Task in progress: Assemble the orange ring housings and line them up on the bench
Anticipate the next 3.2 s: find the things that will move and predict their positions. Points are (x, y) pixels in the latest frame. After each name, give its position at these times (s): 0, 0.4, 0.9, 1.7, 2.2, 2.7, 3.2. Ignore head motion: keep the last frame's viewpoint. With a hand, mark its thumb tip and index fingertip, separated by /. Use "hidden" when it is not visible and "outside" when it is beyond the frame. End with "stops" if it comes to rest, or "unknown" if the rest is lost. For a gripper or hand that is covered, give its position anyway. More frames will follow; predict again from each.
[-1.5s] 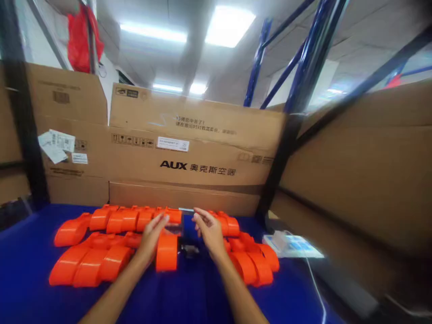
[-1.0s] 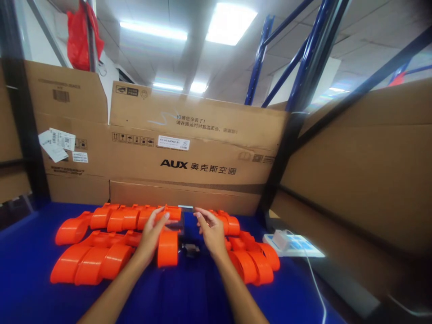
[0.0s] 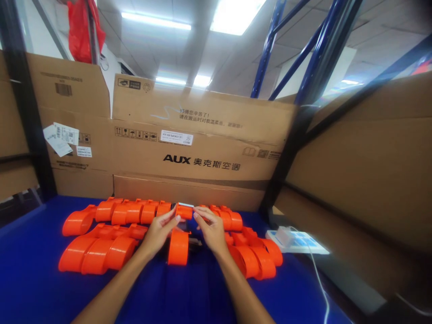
orange ring housing: (180, 240) (173, 235) (168, 234) (167, 234) (170, 236) (178, 243) (183, 247)
thin metal blade: (186, 205) (178, 200) (175, 200) (174, 200) (177, 202) hidden hidden
black plastic roller: hidden hidden (195, 240) (200, 217) (203, 209) (192, 210) (188, 212)
left hand: (180, 217)/(182, 207) (172, 209)/(171, 202) (168, 207)/(167, 204) (167, 207)/(167, 204) (171, 210)/(170, 204) (180, 216)/(180, 208) (184, 222)/(183, 210)
right hand: (195, 214)/(191, 210) (192, 222)/(191, 221) (193, 249)/(189, 243) (197, 220)/(195, 215) (201, 211)/(203, 201) (197, 214)/(195, 207) (195, 216)/(191, 210)

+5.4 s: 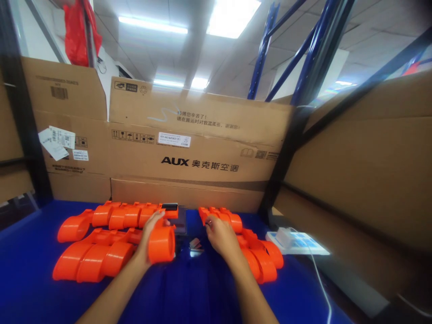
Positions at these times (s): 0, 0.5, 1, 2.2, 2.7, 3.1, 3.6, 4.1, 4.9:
orange ring housing: hidden (175, 253) (176, 252) (176, 254) (176, 262) (176, 259) (173, 254) (170, 252) (170, 249)
small blue plastic piece: hidden (201, 217) (192, 226) (185, 228) (188, 225) (182, 227) (174, 222) (166, 218) (166, 216)
right hand: (209, 225)/(206, 223) (198, 214)/(199, 209) (192, 223)/(194, 224) (189, 228)/(192, 233) (195, 221)/(188, 211) (187, 224)/(188, 219) (193, 223)/(197, 230) (203, 275)/(197, 248) (197, 249)/(202, 245)

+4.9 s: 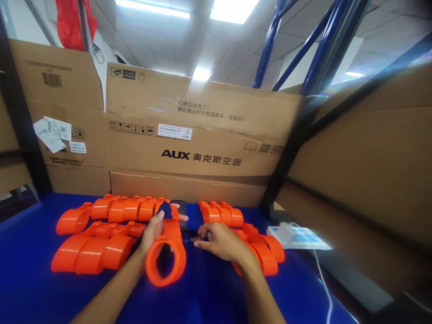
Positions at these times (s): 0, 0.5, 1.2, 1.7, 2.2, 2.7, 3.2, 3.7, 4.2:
orange ring housing: (169, 243) (169, 241) (178, 248) (172, 242) (188, 227) (190, 225) (183, 220) (180, 214) (179, 214)
small blue plastic piece: (165, 210) (165, 210) (173, 215) (166, 211) (171, 214) (174, 214) hidden hidden hidden
curved blue plastic cover: hidden (205, 231) (200, 228) (188, 216) (193, 211) (195, 212) (192, 219) (190, 222) (189, 222)
left hand: (163, 210)/(177, 207) (164, 210)/(177, 203) (173, 216)/(185, 207) (167, 212)/(179, 202) (173, 215)/(170, 198) (176, 216)/(171, 200) (172, 219)/(169, 199) (178, 216)/(170, 205) (177, 215)/(170, 205)
right hand: (197, 243)/(202, 239) (200, 221)/(214, 230) (210, 204)/(218, 218) (188, 219)/(187, 212) (198, 218)/(195, 207) (196, 218)/(193, 206) (189, 230)/(193, 203) (189, 232)/(189, 206) (188, 232)/(188, 207)

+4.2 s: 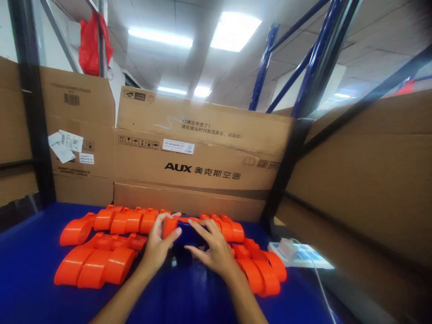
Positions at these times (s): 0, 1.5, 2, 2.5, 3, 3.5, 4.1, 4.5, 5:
orange ring housing: (181, 227) (185, 224) (201, 223) (198, 225) stops
orange ring housing: hidden hidden hidden hidden (210, 225) (211, 225) (185, 225) (170, 242) (169, 246)
left hand: (179, 228)/(172, 218) (160, 213)/(167, 217) (160, 214)/(169, 218) (167, 218)/(172, 227) (167, 218)/(171, 226) (168, 219)/(171, 226) (171, 219)/(172, 212) (163, 216)/(173, 224) (166, 218)/(176, 229)
right hand: (190, 246)/(190, 220) (193, 238)/(198, 218) (198, 219)/(208, 230) (193, 221)/(203, 221) (212, 224)/(214, 217) (210, 224)/(214, 218) (193, 237)/(198, 221) (205, 229)/(202, 230) (202, 246)/(203, 243)

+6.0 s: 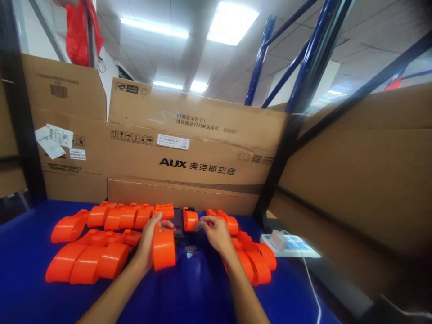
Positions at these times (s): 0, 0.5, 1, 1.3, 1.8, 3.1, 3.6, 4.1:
orange ring housing: (164, 243) (169, 248) (170, 251) (174, 253) (174, 250) hidden (154, 242) (155, 245)
thin metal blade: (199, 226) (188, 216) (192, 216) (192, 216) (188, 212) hidden (161, 205) (165, 206)
left hand: (163, 213)/(169, 223) (170, 218)/(172, 226) (173, 220)/(176, 227) (176, 221)/(180, 226) (174, 219)/(179, 224) unknown
right hand: (202, 221)/(199, 220) (196, 219)/(194, 216) (198, 216)/(198, 210) (197, 217)/(196, 212) (199, 216)/(195, 211) (190, 226)/(186, 230) (194, 237)/(186, 239) (190, 239)/(181, 236)

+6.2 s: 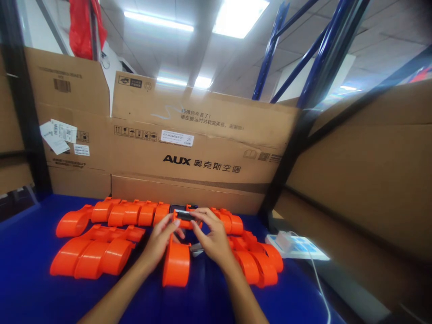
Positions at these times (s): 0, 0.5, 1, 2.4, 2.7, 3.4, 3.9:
right hand: (194, 221)/(188, 214) (200, 217)/(194, 212) (203, 234)/(202, 231) (199, 235)/(198, 237) (201, 242)/(197, 236) (201, 242)/(196, 236) (212, 246)/(199, 239)

